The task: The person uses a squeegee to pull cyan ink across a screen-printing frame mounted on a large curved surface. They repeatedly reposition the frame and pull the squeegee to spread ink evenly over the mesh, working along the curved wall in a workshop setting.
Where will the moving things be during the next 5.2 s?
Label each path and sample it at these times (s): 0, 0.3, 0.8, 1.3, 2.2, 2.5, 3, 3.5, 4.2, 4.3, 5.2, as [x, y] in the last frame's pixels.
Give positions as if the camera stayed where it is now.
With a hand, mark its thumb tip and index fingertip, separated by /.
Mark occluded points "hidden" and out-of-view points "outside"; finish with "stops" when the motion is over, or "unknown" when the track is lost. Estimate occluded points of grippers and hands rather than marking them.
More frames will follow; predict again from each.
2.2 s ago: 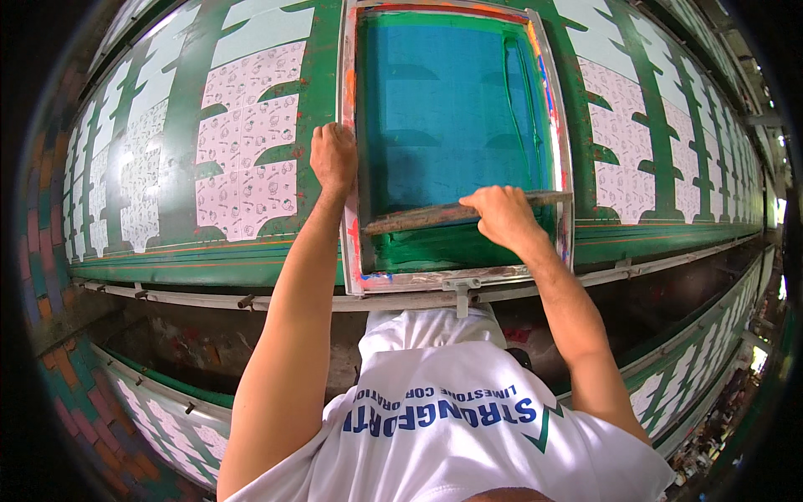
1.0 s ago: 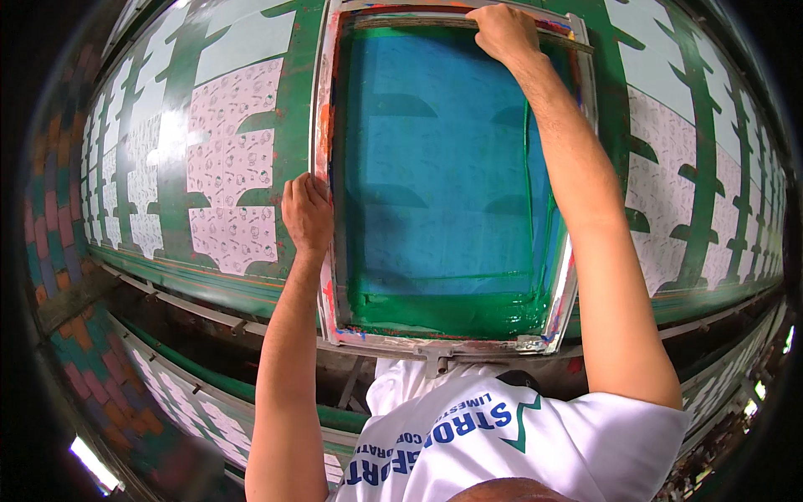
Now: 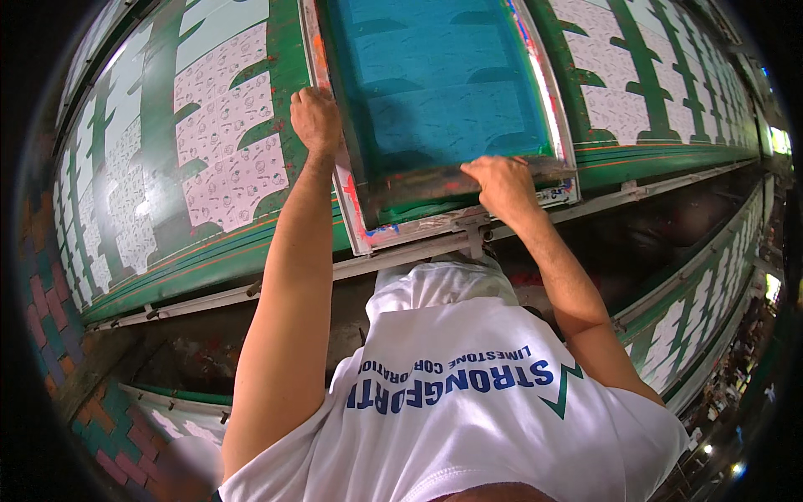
screen-printing frame with blue mesh: [439, 88] [439, 88] [435, 94] [446, 85] [445, 66] [517, 56] [576, 71] [574, 77] stops
paint-stained wooden squeegee: [467, 183] [472, 185] [474, 210] [469, 214] [474, 214] [552, 181] [621, 180] [616, 182] [630, 172] [629, 167] [621, 144]
left hand: [324, 87]/[316, 94] [336, 86]/[318, 93] [325, 91]/[309, 96] [311, 97]/[298, 103] [310, 96]/[298, 102] [396, 43]/[378, 43] [530, 60]/[517, 58] [530, 66]/[519, 69] [539, 59]/[525, 63] [538, 59]/[523, 60] [532, 62]/[525, 62]
right hand: [484, 173]/[466, 165] [490, 182]/[469, 170] [484, 224]/[469, 196] [559, 164]/[563, 148] [563, 141]/[574, 126] [614, 127]/[619, 113] [648, 140]/[652, 126] [646, 142]/[649, 129] [644, 181]/[636, 161] [643, 172]/[632, 153] [632, 150]/[623, 134]

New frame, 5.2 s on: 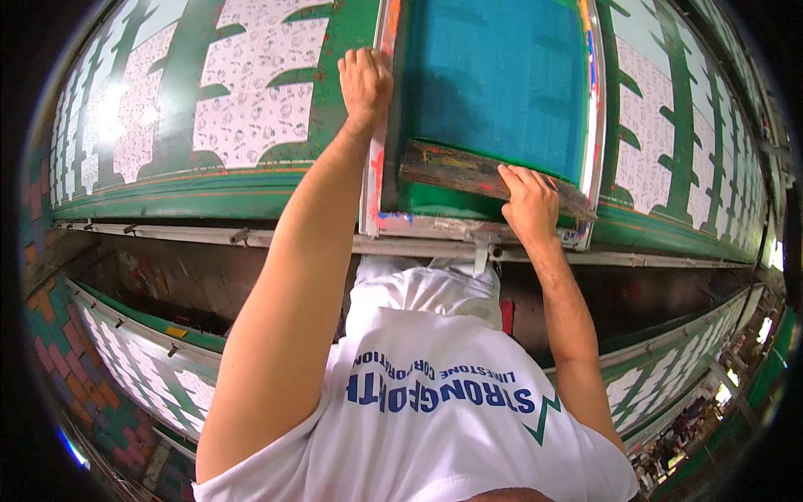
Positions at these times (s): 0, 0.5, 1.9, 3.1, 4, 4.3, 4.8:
screen-printing frame with blue mesh: [489, 94] [489, 94] [489, 94] [486, 92] [487, 85] [506, 71] [608, 113]
paint-stained wooden squeegee: [497, 179] [500, 15] [510, 59] [489, 226] [480, 226] [486, 223] [611, 236]
left hand: [384, 57]/[377, 57] [381, 60]/[369, 59] [378, 61]/[380, 51] [383, 59]/[376, 50] [367, 65]/[351, 70] [364, 57]/[350, 62] [541, 83]/[530, 83]
right hand: [515, 192]/[503, 166] [507, 22]/[498, 13] [523, 64]/[510, 57] [493, 249]/[486, 219] [569, 188]/[584, 171] [588, 185]/[605, 168] [656, 204]/[665, 191]

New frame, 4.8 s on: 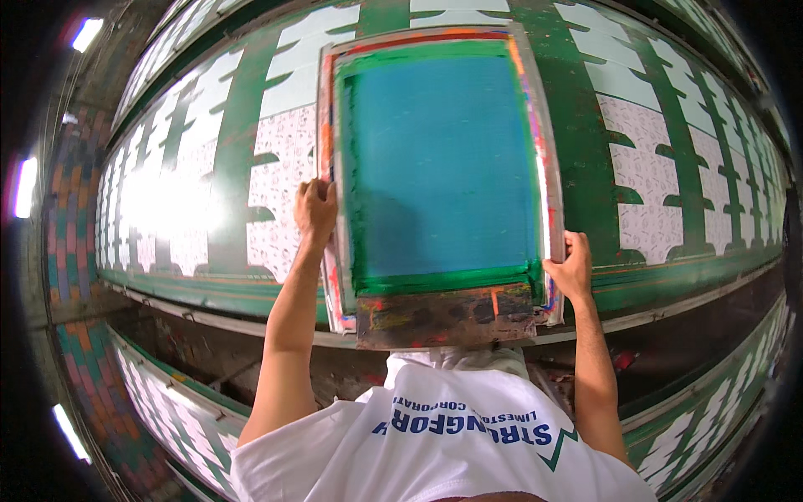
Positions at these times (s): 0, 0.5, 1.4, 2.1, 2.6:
screen-printing frame with blue mesh: [439, 173] [476, 175] [481, 212] [483, 196] [483, 196]
paint-stained wooden squeegee: [445, 318] [486, 314] [483, 308] [492, 299] [488, 227]
left hand: [330, 185]/[323, 190] [369, 180]/[358, 184] [378, 179]/[364, 179] [382, 173]/[372, 176] [384, 181]/[378, 184]
right hand: [547, 257]/[561, 234] [579, 254]/[592, 233] [572, 258]/[592, 233] [524, 310]/[505, 296] [514, 234]/[498, 215]

